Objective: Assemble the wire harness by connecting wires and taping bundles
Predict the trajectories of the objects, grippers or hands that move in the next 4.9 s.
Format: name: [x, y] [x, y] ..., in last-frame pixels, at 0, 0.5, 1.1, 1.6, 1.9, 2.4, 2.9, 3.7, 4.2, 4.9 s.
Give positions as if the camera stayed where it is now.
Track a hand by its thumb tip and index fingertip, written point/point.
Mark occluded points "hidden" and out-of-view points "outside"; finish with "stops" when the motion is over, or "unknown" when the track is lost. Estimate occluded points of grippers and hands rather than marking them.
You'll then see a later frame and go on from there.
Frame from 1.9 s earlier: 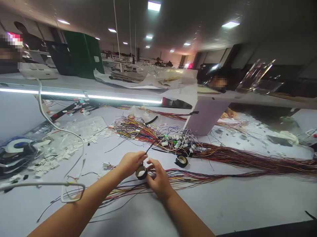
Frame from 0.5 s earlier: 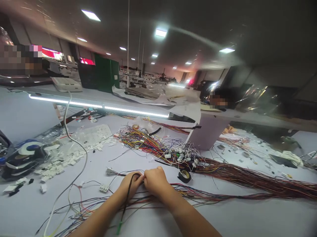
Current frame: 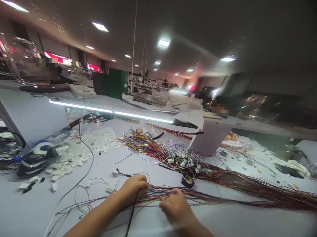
multicolored wire harness with green connector: [155, 192] [151, 196] [146, 197] [139, 200] [144, 199] [143, 202] [130, 207] [150, 195] [151, 196] [153, 197]
left hand: [148, 188]/[149, 188] [141, 194]/[145, 194] [129, 199]/[132, 196] [121, 196]/[124, 184] [114, 185]/[119, 185] outside [91, 225]/[99, 215] [127, 176]/[130, 171] [142, 184]/[144, 186] [131, 181]/[134, 178]
right hand: [165, 207]/[159, 208] [214, 216]/[204, 204] [151, 176]/[149, 170] [136, 184]/[134, 181] [141, 170]/[142, 173] [140, 183]/[139, 174] [138, 218]/[132, 216] [147, 176]/[146, 170] [147, 177]/[147, 169] [148, 176]/[149, 168]

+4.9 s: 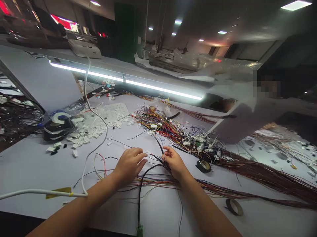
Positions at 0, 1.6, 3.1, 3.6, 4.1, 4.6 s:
multicolored wire harness with green connector: [166, 176] [162, 178] [149, 176] [142, 178] [143, 183] [166, 185]
left hand: [144, 159]/[146, 156] [130, 165]/[132, 167] [75, 190]/[78, 192] [76, 168]/[81, 170] [77, 163]/[77, 150] [163, 151]/[166, 151]
right hand: [162, 156]/[162, 148] [159, 150]/[157, 148] [94, 182]/[97, 177] [87, 171]/[87, 171] [137, 133]/[135, 140] [166, 131]/[163, 140]

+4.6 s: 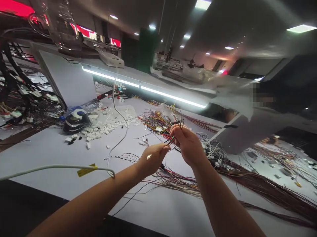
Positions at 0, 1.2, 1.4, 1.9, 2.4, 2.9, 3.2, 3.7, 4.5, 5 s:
multicolored wire harness with green connector: [171, 175] [178, 171] [177, 174] [174, 169] [161, 165] [144, 163] [140, 158] [141, 154] [142, 154] [141, 147]
left hand: [169, 148]/[171, 149] [147, 154]/[144, 142] [168, 155]/[169, 144] [147, 177]/[152, 165] [120, 151]/[119, 153] [109, 132]/[109, 125] [107, 131]/[112, 130] [97, 134]/[96, 130] [133, 133]/[133, 132] [134, 131]/[136, 131]
right hand: [175, 129]/[171, 137] [199, 117]/[191, 121] [182, 116]/[175, 121] [213, 108]/[209, 112] [170, 112]/[163, 115] [110, 137]/[109, 140] [108, 139]/[108, 146] [114, 134]/[114, 137] [141, 130]/[144, 133] [139, 134]/[141, 136]

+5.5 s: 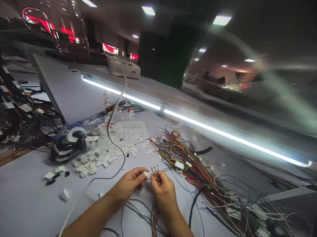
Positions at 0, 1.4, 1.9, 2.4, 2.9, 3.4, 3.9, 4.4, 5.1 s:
multicolored wire harness with green connector: [154, 212] [154, 213] [153, 214] [154, 216] [154, 218] [154, 215] [152, 210] [154, 204] [153, 204]
right hand: [152, 177]/[152, 179] [149, 176]/[150, 178] [151, 180]/[151, 183] [153, 180]/[152, 182] [150, 180]/[149, 183] [153, 176]/[152, 187] [147, 180]/[150, 183] [156, 172]/[155, 177] [152, 176]/[152, 181]

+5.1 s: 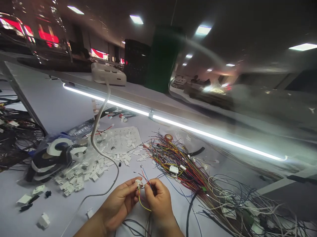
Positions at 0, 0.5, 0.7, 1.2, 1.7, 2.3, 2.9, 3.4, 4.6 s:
multicolored wire harness with green connector: [148, 219] [147, 220] [147, 222] [145, 226] [148, 226] [149, 229] [149, 227] [148, 224] [146, 223]
left hand: [139, 185]/[140, 180] [139, 185]/[141, 180] [141, 187]/[143, 183] [140, 187]/[142, 183] [137, 185]/[140, 183] [135, 180]/[138, 187] [140, 186]/[142, 188] [138, 183]/[141, 180] [133, 178]/[137, 180]
right hand: [146, 186]/[146, 192] [145, 186]/[144, 189] [145, 187]/[145, 192] [144, 188]/[142, 191] [152, 183]/[147, 176] [149, 187]/[143, 178] [148, 183]/[147, 187] [145, 188]/[145, 193] [149, 185]/[143, 182]

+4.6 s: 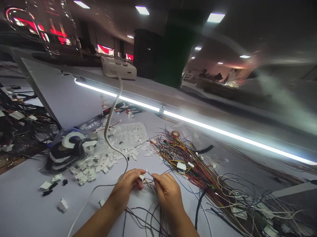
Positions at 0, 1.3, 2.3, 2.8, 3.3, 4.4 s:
multicolored wire harness with green connector: [155, 215] [153, 220] [155, 223] [154, 224] [152, 224] [153, 221]
small white connector housing: [142, 177] [148, 180] [149, 179] [147, 179] [148, 182] [149, 182]
left hand: [141, 172]/[145, 174] [147, 176]/[149, 175] [148, 180]/[151, 178] [146, 174]/[147, 174] [147, 177]/[147, 175] [148, 178]/[149, 180]
right hand: [157, 179]/[151, 176] [156, 182]/[153, 185] [154, 180]/[150, 175] [155, 184]/[152, 187] [154, 185]/[151, 189] [155, 187]/[155, 192]

